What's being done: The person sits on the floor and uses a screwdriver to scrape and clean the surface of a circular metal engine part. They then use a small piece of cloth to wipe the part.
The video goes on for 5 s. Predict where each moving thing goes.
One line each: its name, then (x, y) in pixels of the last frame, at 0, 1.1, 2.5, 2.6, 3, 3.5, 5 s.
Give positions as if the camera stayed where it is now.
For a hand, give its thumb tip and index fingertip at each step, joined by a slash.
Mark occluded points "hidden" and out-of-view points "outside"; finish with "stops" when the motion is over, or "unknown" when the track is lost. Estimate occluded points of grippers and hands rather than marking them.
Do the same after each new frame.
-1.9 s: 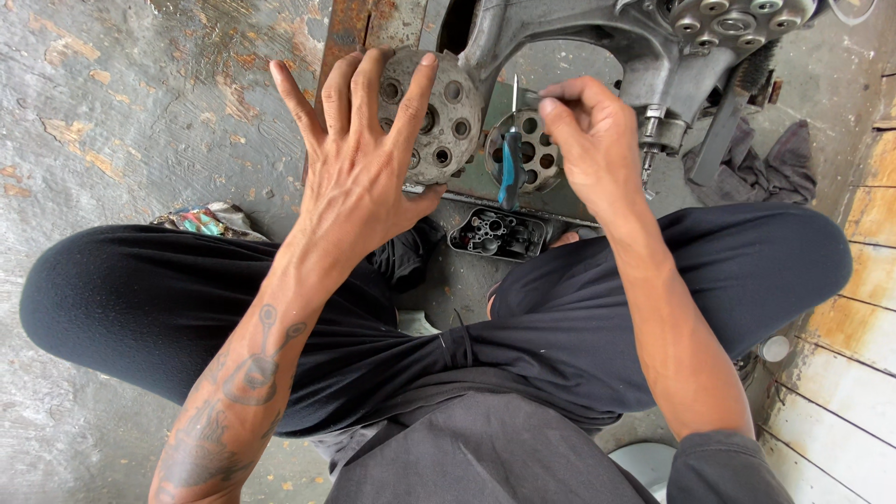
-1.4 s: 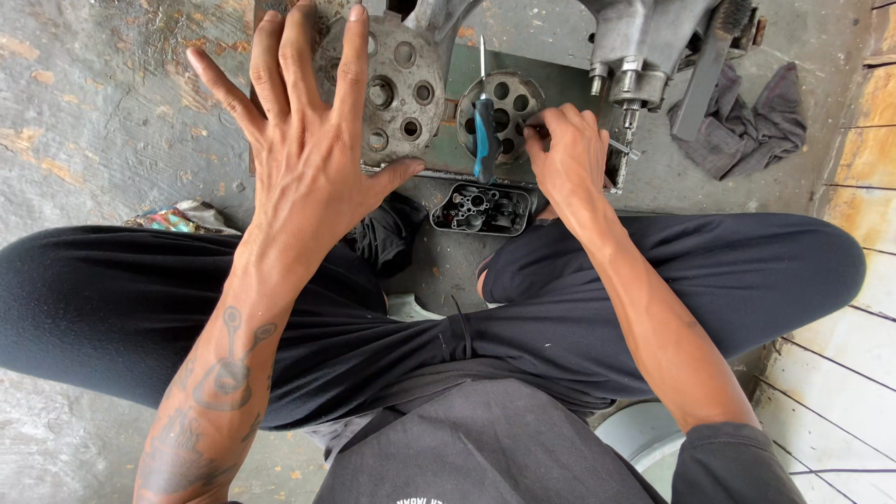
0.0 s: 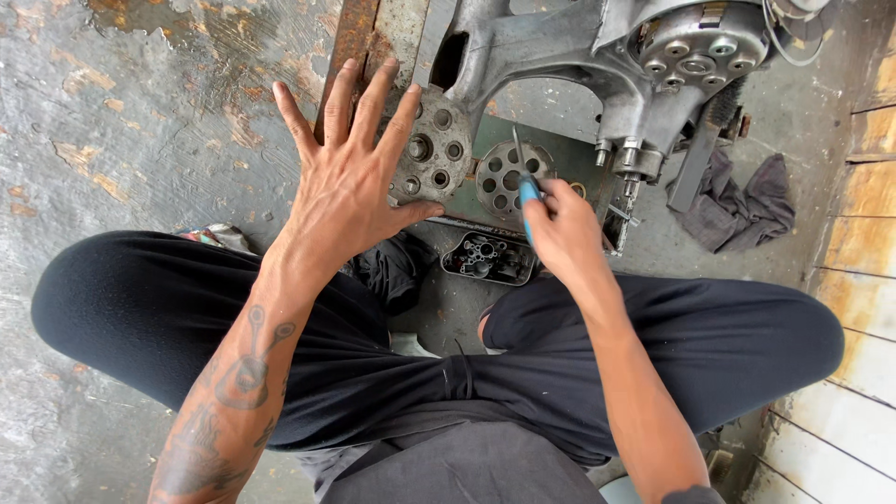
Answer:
blue-handled screwdriver: (529, 188) (483, 194) (460, 179) (459, 184) (458, 173) (487, 202) (439, 194)
left hand: (438, 212)/(419, 87) (431, 217)/(424, 96) (436, 203)/(414, 99) (434, 203)/(412, 95) (450, 189)/(411, 95) (423, 210)/(423, 80) (391, 205)/(375, 99)
right hand: (529, 198)/(524, 194) (498, 209)/(482, 172) (465, 190)/(454, 169) (465, 196)/(457, 170) (463, 186)/(460, 157) (500, 218)/(483, 181) (438, 212)/(432, 171)

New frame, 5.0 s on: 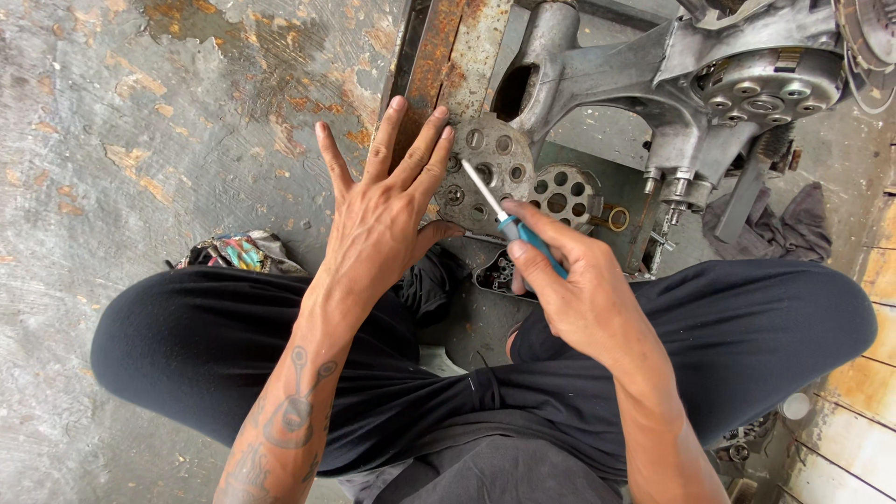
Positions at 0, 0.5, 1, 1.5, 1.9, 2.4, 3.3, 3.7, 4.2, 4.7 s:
blue-handled screwdriver: (510, 225) (512, 201) (515, 216) (495, 211) (513, 194) (527, 185) (531, 187) (527, 196) (521, 197) (523, 181)
right hand: (513, 245)/(503, 202) (515, 220)/(504, 179) (518, 235)/(506, 194) (494, 229)/(486, 189) (514, 211)/(498, 175) (535, 195)/(511, 169) (533, 198)/(520, 170) (536, 197)/(510, 179) (527, 202)/(516, 173) (529, 182)/(510, 168)

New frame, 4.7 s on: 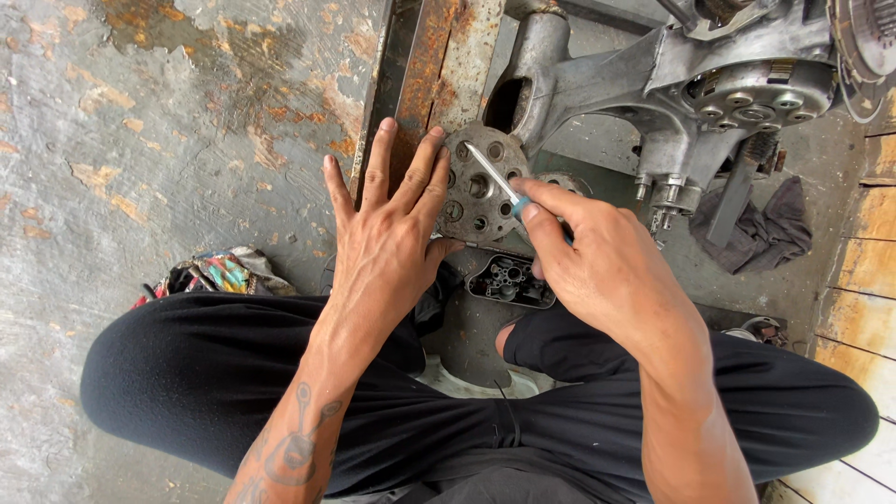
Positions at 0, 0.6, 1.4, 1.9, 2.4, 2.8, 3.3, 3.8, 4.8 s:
blue-handled screwdriver: (521, 204) (516, 213) (527, 209) (507, 205) (512, 218) (529, 245) (505, 319) (510, 284) (529, 206)
left hand: (454, 250)/(447, 156) (449, 250)/(448, 153) (451, 250)/(448, 152) (453, 247)/(448, 150) (451, 248)/(449, 154) (479, 250)/(454, 151) (482, 252)/(469, 248) (468, 198)/(449, 204) (436, 184)/(443, 144)
right hand: (529, 207)/(506, 188) (522, 223)/(502, 182) (534, 234)/(511, 185) (512, 225)/(501, 177) (513, 232)/(498, 180) (522, 262)/(512, 229) (496, 336)/(470, 302) (505, 291)/(488, 229) (533, 215)/(488, 181)

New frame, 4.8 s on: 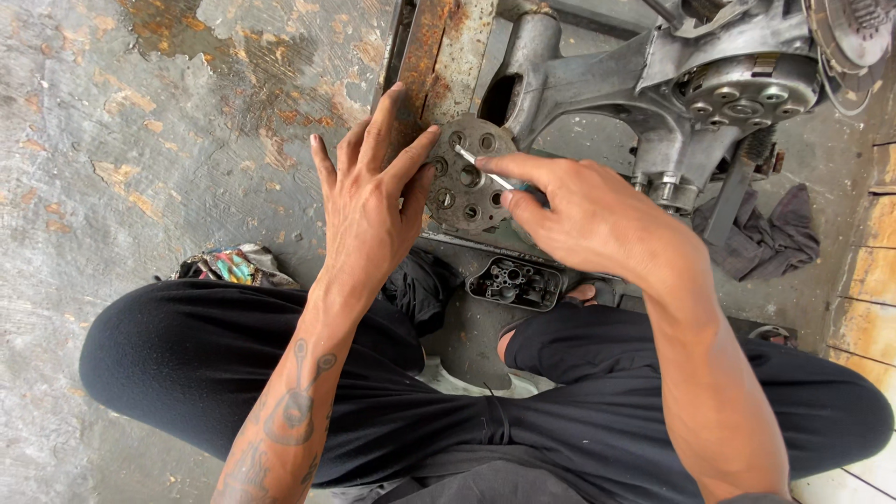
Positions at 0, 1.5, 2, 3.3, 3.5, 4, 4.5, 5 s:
blue-handled screwdriver: (515, 189) (504, 198) (498, 190) (528, 220) (537, 225) (536, 206) (545, 171) (492, 230)
left hand: (428, 170)/(434, 131) (430, 164)/(436, 130) (430, 164)/(436, 130) (432, 166)/(435, 130) (429, 167)/(422, 122) (459, 238)/(420, 132) (475, 237)/(412, 164) (441, 218)/(427, 141)
right hand: (517, 196)/(477, 167) (498, 202)/(467, 167) (492, 191)/(465, 155) (521, 211)/(504, 170) (512, 223)/(515, 203) (509, 207)/(519, 191) (518, 170)/(524, 156) (476, 236)/(461, 185)

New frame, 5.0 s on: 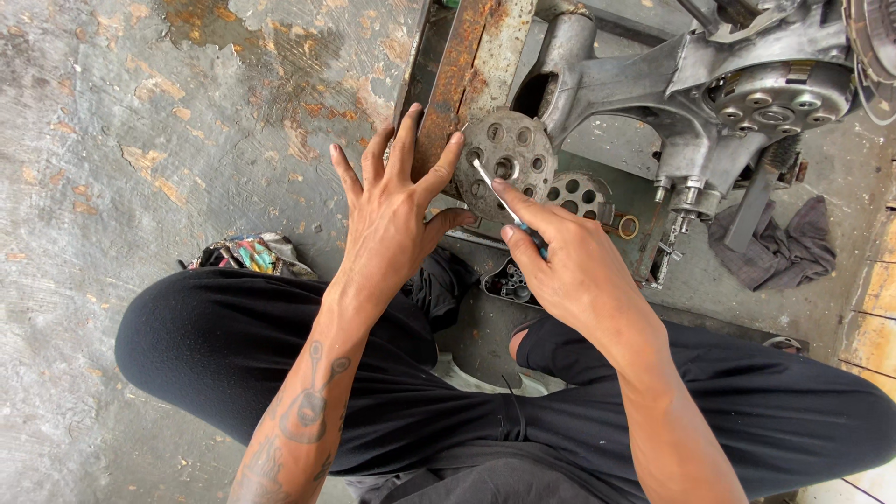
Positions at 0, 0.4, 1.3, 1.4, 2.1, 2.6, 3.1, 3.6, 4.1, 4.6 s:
blue-handled screwdriver: (524, 227) (523, 227) (521, 216) (507, 224) (508, 239) (529, 233) (548, 220) (566, 210) (571, 171) (519, 252)
left hand: (469, 215)/(461, 139) (468, 218)/(461, 140) (469, 222)/(460, 141) (471, 220)/(459, 142) (469, 219)/(456, 141) (471, 220)/(456, 141) (469, 218)/(457, 135) (466, 223)/(463, 115) (491, 223)/(445, 154) (468, 216)/(459, 125)
right hand: (508, 232)/(494, 182) (514, 233)/(492, 188) (503, 219)/(486, 178) (490, 221)/(478, 177) (501, 204)/(481, 169) (511, 200)/(480, 167) (524, 223)/(496, 168) (538, 197)/(544, 194) (543, 166)/(550, 157) (503, 253)/(498, 199)

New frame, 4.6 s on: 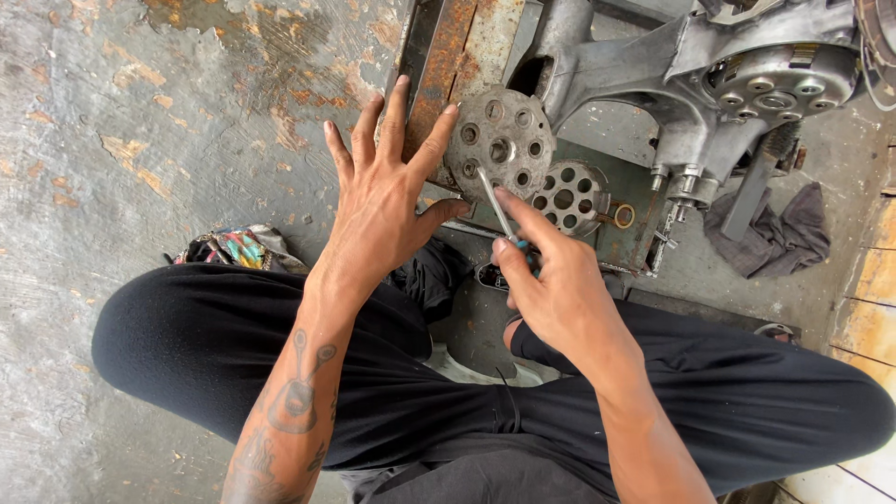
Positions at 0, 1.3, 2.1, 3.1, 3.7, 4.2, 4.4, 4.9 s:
blue-handled screwdriver: (517, 244) (539, 195) (546, 208) (575, 160) (576, 154) (536, 246) (529, 247) (531, 253)
left hand: (463, 206)/(453, 111) (458, 209)/(451, 106) (461, 204)/(448, 105) (492, 207)/(446, 104) (484, 210)/(434, 132) (468, 207)/(454, 98) stops
right hand: (500, 245)/(494, 188) (524, 196)/(486, 176) (522, 214)/(483, 174) (546, 149)/(552, 144) (544, 145)/(551, 129) (524, 240)/(510, 196) (518, 230)/(500, 196) (520, 225)/(501, 194)

